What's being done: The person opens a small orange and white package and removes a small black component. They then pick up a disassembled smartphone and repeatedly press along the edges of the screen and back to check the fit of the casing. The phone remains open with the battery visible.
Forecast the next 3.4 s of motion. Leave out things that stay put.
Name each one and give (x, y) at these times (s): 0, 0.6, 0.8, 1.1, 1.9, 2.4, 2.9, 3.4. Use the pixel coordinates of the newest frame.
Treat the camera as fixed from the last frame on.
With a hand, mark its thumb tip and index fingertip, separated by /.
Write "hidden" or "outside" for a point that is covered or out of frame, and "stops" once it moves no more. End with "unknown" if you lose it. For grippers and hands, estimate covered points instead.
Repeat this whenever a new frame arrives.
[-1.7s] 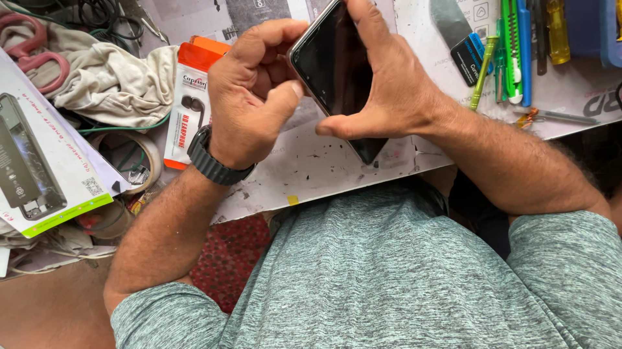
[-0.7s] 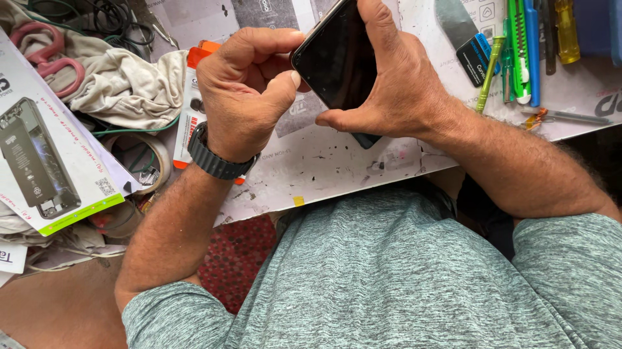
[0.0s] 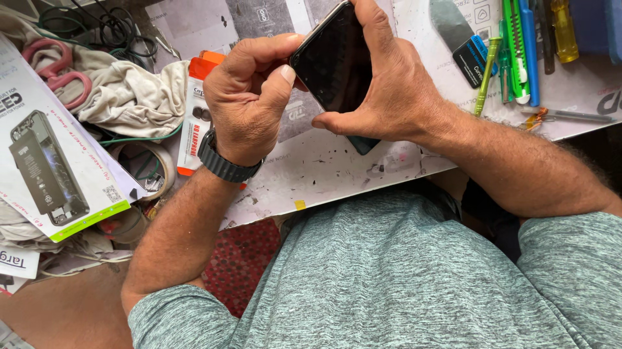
black smartphone: (348, 74) (352, 77) (352, 78) (353, 77) (352, 77) (353, 78) (353, 78) (355, 84)
left hand: (286, 70)/(291, 51) (289, 72)/(295, 50) (291, 72)/(296, 52) (291, 71)/(298, 57) (288, 72)/(294, 54) (290, 70)/(294, 55) (290, 71)/(295, 53) (305, 78)/(307, 49)
right hand: (322, 119)/outside (326, 120)/outside (327, 120)/outside (327, 119)/outside (328, 118)/outside (326, 118)/(357, 4) (324, 118)/(357, 16) (351, 68)/(343, 62)

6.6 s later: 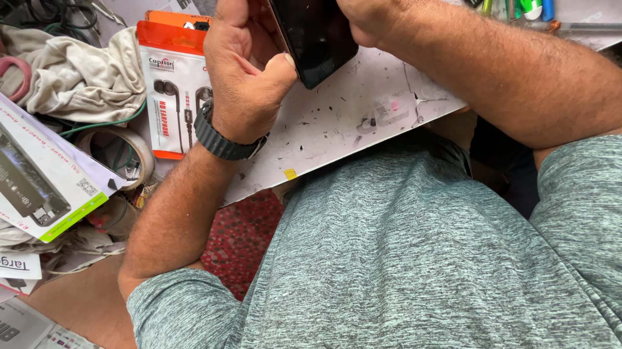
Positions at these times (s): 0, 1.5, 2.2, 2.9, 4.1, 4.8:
black smartphone: (313, 24) (312, 6) (296, 15) (286, 14) (291, 4) (297, 11)
left hand: (299, 48)/(289, 5) (303, 66)/(290, 4) (271, 40)/outside (240, 24)/outside (221, 25)/outside (219, 32)/(216, 10)

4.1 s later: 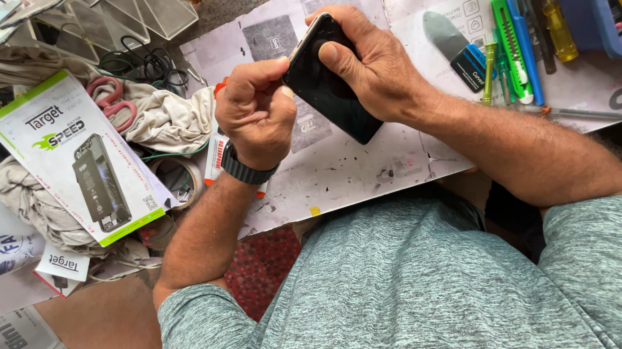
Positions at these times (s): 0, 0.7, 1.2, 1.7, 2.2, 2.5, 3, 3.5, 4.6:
black smartphone: (337, 78) (341, 82) (351, 81) (352, 80) (353, 81) (352, 82) (360, 85) (364, 89) (367, 91)
left hand: (284, 86)/(280, 68) (283, 91)/(287, 77) (296, 102)/(303, 55) (296, 99)/(304, 61) (295, 97)/(304, 63) (295, 98)/(302, 64) (300, 108)/(306, 64) (301, 112)/(310, 61) (301, 112)/(312, 64)
right hand: (321, 58)/(309, 25) (324, 64)/(313, 33) (321, 110)/(322, 35) (326, 118)/(325, 36) (326, 118)/(325, 36) (326, 117)/(324, 36) (331, 124)/(321, 39) (335, 127)/(320, 44) (336, 132)/(323, 50)

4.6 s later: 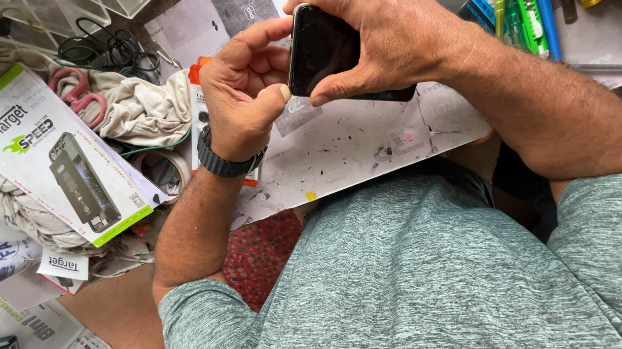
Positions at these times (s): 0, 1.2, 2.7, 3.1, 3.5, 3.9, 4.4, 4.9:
black smartphone: (354, 56) (350, 67) (326, 54) (322, 51) (325, 41) (322, 45) (320, 48) (394, 6)
left hand: (280, 87)/(285, 29) (279, 82)/(284, 30) (303, 75)/(290, 8) (301, 74)/(290, 17) (315, 94)/(299, 24) (312, 86)/(298, 24) (306, 86)/(298, 26) (347, 129)/(290, 54)
right hand: (322, 107)/(298, 10) (322, 110)/(295, 17) outside/(295, 24) outside/(305, 19) outside/(312, 4) outside/(309, 16) (325, 1)/(312, 34) outside

